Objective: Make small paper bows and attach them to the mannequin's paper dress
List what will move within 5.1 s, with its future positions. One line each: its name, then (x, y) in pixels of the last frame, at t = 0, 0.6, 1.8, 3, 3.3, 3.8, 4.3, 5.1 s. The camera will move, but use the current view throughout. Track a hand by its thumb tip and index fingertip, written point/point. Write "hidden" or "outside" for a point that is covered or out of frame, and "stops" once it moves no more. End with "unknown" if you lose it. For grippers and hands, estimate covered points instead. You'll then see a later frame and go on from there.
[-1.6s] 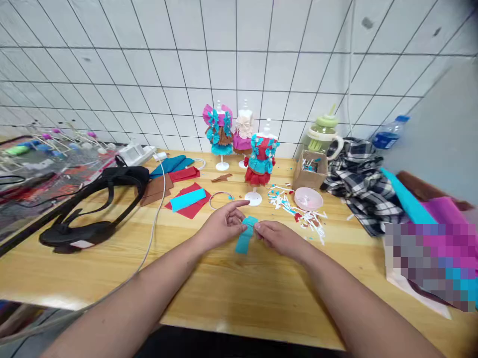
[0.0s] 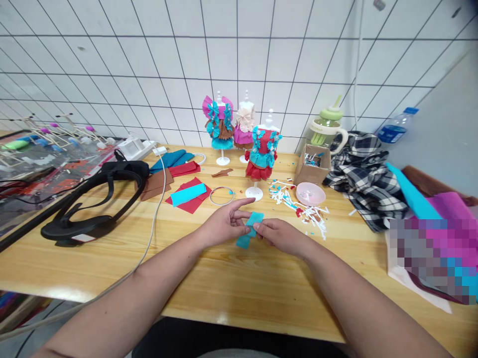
teal paper strip: (249, 231) (248, 231) (248, 232) (241, 217) (224, 202) (249, 216) (255, 225) (255, 225)
small black thread snips: (252, 229) (252, 228) (252, 228) (271, 215) (270, 215) (267, 215) (266, 217) hidden
thin roll of double-sided tape: (223, 196) (223, 196) (223, 196) (223, 196) (223, 196) (223, 196) (223, 196) (248, 202)
left hand: (254, 232)/(255, 200) (254, 233)/(255, 201) (254, 234)/(257, 202) (242, 205)/(240, 192) (225, 195)/(224, 195) (248, 218)/(248, 212) (236, 215)/(242, 211) (248, 217)/(253, 215)
right hand: (253, 224)/(260, 239) (252, 225)/(259, 239) (252, 226)/(263, 239) (274, 221)/(274, 217) (271, 219)/(271, 215) (266, 218)/(260, 208) (269, 220)/(262, 210) (255, 219)/(257, 199)

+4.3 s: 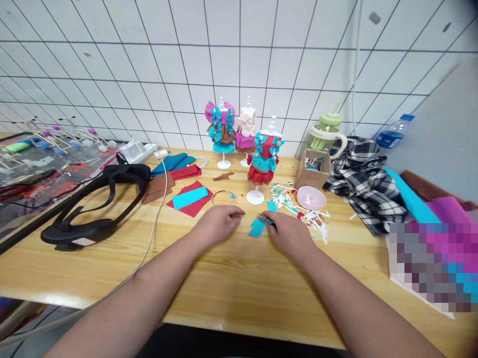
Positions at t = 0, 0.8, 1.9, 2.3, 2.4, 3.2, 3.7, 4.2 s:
thin roll of double-sided tape: (223, 199) (250, 206) (245, 211) (249, 209) (250, 210) (227, 201) stops
left hand: (238, 219)/(244, 215) (251, 221)/(255, 219) (253, 226)/(255, 233) (250, 219)/(248, 231) (252, 219)/(251, 232) (248, 213)/(252, 222) (259, 230)/(261, 234) (256, 223)/(259, 228)
right hand: (271, 224)/(264, 213) (258, 223)/(259, 203) (262, 220)/(257, 212) (264, 220)/(261, 223) (264, 221)/(261, 226) (259, 218)/(262, 221) (260, 222)/(260, 219) (260, 222)/(257, 221)

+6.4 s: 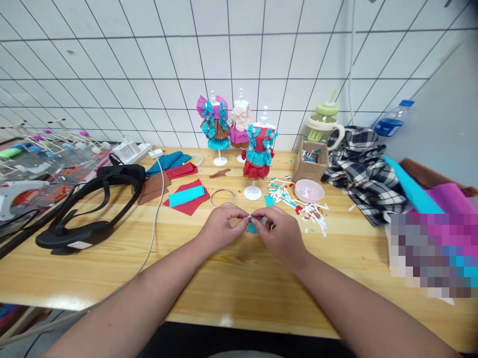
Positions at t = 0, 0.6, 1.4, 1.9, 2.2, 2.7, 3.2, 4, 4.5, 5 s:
left hand: (249, 219)/(250, 222) (248, 225)/(252, 230) (249, 220)/(254, 222) (249, 223)/(253, 229) (248, 225)/(252, 229) (245, 230)/(250, 232) (245, 231)/(250, 232) (244, 221)/(241, 227) (251, 220)/(250, 216) (251, 218)/(248, 222)
right hand: (254, 220)/(253, 218) (254, 225)/(254, 225) (275, 202)/(275, 192) (263, 218)/(253, 202) (259, 217)/(250, 211) (254, 225)/(251, 225) (257, 226)/(253, 225) (260, 220)/(258, 221) (260, 217)/(257, 218) (264, 212)/(259, 210)

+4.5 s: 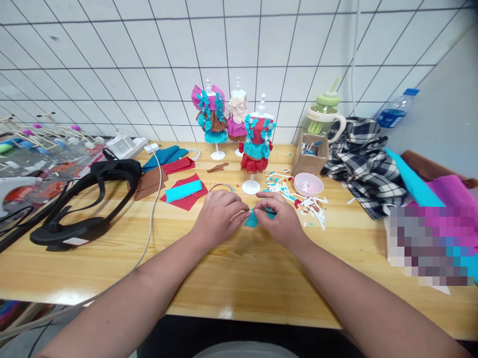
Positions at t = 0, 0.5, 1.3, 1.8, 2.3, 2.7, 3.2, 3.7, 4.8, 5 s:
teal paper strip: (252, 219) (252, 219) (252, 219) (252, 219) (252, 219) (252, 219) (256, 214) (257, 213) (243, 215) (244, 212)
left hand: (249, 214)/(247, 210) (248, 212)/(246, 217) (248, 224)/(248, 230) (250, 215)/(248, 219) (249, 218)/(249, 222) (249, 212)/(247, 219) (257, 221)/(257, 217) (258, 221)/(260, 211) (237, 208)/(235, 214) (235, 200)/(236, 200)
right hand: (257, 211)/(255, 213) (262, 206)/(257, 205) (255, 224)/(253, 226) (260, 213)/(249, 204) (250, 216)/(249, 217) (256, 210)/(257, 214) (264, 200)/(264, 202) (265, 201)/(265, 203) (251, 223)/(247, 224) (251, 229)/(247, 228)

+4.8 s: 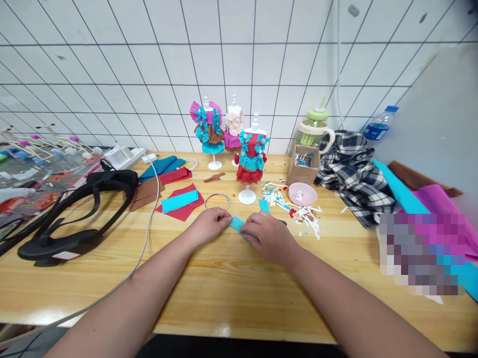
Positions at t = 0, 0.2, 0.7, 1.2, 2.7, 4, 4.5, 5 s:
left hand: (233, 219)/(231, 225) (231, 210)/(232, 210) (238, 232)/(239, 230) (241, 237)/(243, 239) (241, 234)/(242, 236) (242, 233)/(243, 236) stops

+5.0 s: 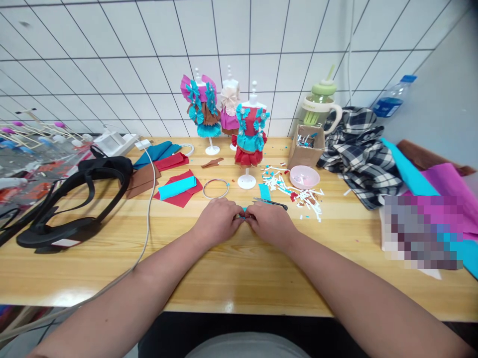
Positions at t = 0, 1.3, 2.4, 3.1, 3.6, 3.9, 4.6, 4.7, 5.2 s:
small black thread snips: (273, 204) (273, 204) (273, 204) (273, 204) (268, 202) (265, 202) (259, 200) (259, 201) (260, 191)
left hand: (242, 218)/(244, 217) (243, 218)/(242, 219) (243, 218)/(242, 218) (244, 218)/(243, 215) (244, 217)/(243, 218) (241, 213)/(242, 214) (239, 210)/(238, 213) (238, 210)/(238, 213) (238, 204)/(237, 208)
right hand: (249, 217)/(251, 219) (249, 216)/(250, 220) (250, 216)/(249, 219) (251, 214)/(251, 218) (252, 213)/(251, 216) (257, 205)/(254, 205) (258, 198)/(258, 199) (258, 198)/(259, 200) (259, 192)/(257, 193)

